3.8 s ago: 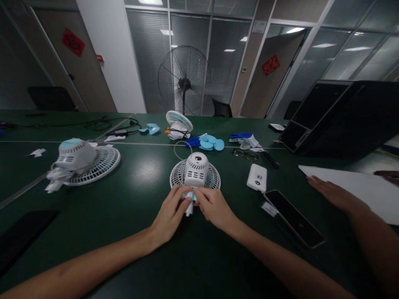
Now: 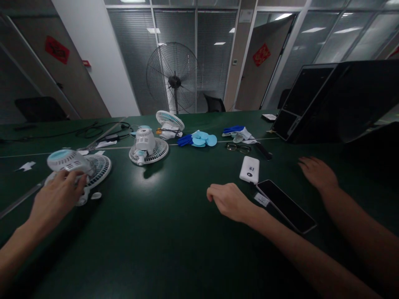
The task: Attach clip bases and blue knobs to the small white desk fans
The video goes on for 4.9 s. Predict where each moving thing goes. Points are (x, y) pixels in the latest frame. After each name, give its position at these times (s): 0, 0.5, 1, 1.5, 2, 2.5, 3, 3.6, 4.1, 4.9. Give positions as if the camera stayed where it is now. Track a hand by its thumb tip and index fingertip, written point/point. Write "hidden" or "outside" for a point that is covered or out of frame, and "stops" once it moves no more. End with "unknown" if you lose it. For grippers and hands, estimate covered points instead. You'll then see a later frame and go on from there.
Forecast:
small white fan with blue motor cap: (77, 169) (115, 193) (191, 171) stops
white plastic clip base bracket: (83, 197) (140, 219) (170, 234) (158, 260) (169, 223) (173, 202) (177, 195) (182, 193) stops
white screw knob: (96, 196) (136, 212) (189, 233) (196, 223) (196, 214) (198, 189) (193, 190) stops
left hand: (86, 180)/(85, 175) (133, 214)/(142, 200) (182, 197)/(193, 187) (176, 236)/(174, 238) (174, 225)/(178, 213) (179, 201)/(175, 192) (182, 195)/(178, 188) (184, 200)/(185, 188) (185, 201)/(186, 187) (185, 203)/(183, 192)
right hand: (214, 197)/(210, 204) (209, 196)/(204, 200) (203, 212)/(204, 212) (194, 229)/(193, 223) (196, 220)/(189, 211) (199, 193)/(196, 185) (194, 195)/(192, 187) (194, 193)/(190, 186) (196, 193)/(188, 182) (195, 191)/(193, 190)

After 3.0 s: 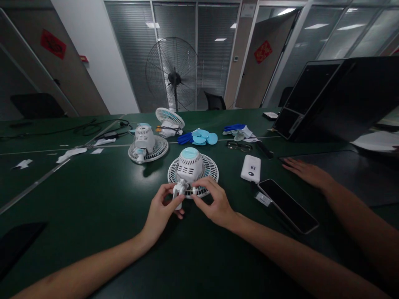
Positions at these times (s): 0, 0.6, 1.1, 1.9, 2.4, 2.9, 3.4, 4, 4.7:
left hand: (183, 195)/(178, 188) (185, 202)/(186, 188) (186, 203)/(187, 188) (186, 205)/(184, 193) stops

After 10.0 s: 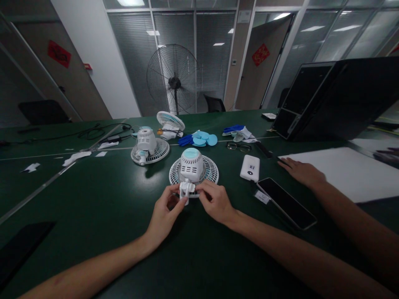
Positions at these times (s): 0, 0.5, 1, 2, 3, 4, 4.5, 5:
left hand: (186, 199)/(183, 189) (187, 198)/(184, 189) (188, 198)/(184, 189) (187, 198)/(185, 189) (190, 202)/(193, 186) stops

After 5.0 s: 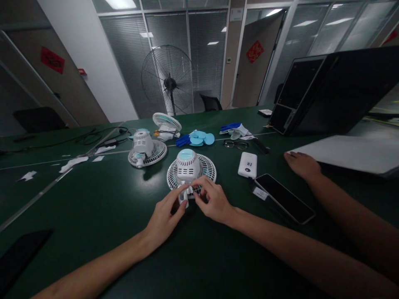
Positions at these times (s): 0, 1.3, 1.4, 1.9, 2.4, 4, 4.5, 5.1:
small white fan with blue motor cap: (190, 170) (190, 170) (190, 170) (190, 170) (190, 170) hidden (89, 173) (89, 173)
white plastic clip base bracket: (183, 197) (183, 197) (184, 197) (184, 196) (184, 197) hidden (55, 191) (55, 191)
white plastic clip base bracket: (139, 161) (139, 161) (139, 161) (139, 161) (139, 161) (139, 161) (144, 161) (152, 168)
light blue screw knob: (143, 156) (143, 156) (143, 156) (143, 156) (143, 156) (143, 156) (153, 156) (210, 156)
right hand: (195, 194)/(191, 188) (193, 196)/(190, 186) (193, 196)/(190, 187) (193, 196)/(191, 188) (193, 195)/(191, 189) (195, 202)/(197, 208) stops

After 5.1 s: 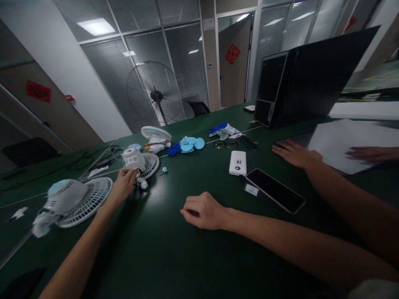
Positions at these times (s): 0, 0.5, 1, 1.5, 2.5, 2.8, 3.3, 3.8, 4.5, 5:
small white fan with uncapped motor: (138, 164) (152, 171) (181, 176) stops
white plastic clip base bracket: (142, 184) (160, 193) (176, 213) (173, 211) (175, 203) (177, 202) (176, 199) (180, 198) (180, 204) (181, 206)
light blue screw knob: (164, 170) (164, 170) (182, 172) (200, 174) (186, 188) (188, 190) (187, 193) (183, 194) (178, 201) (174, 205)
left hand: (136, 174)/(138, 172) (153, 188)/(159, 184) (174, 202)/(183, 196) (170, 224)/(179, 215) (174, 203)/(171, 204) (178, 209)/(171, 203) (175, 205)/(171, 193) (181, 208)/(176, 193) (179, 202)/(180, 191) (179, 202)/(180, 192)
right hand: (182, 214)/(186, 218) (191, 191)/(186, 179) (208, 177)/(202, 167) (205, 172)/(199, 170) (190, 186)/(189, 186) (189, 189)/(189, 188) (189, 194)/(182, 187) (187, 194)/(180, 188) (188, 198)/(176, 190) (186, 200)/(175, 192)

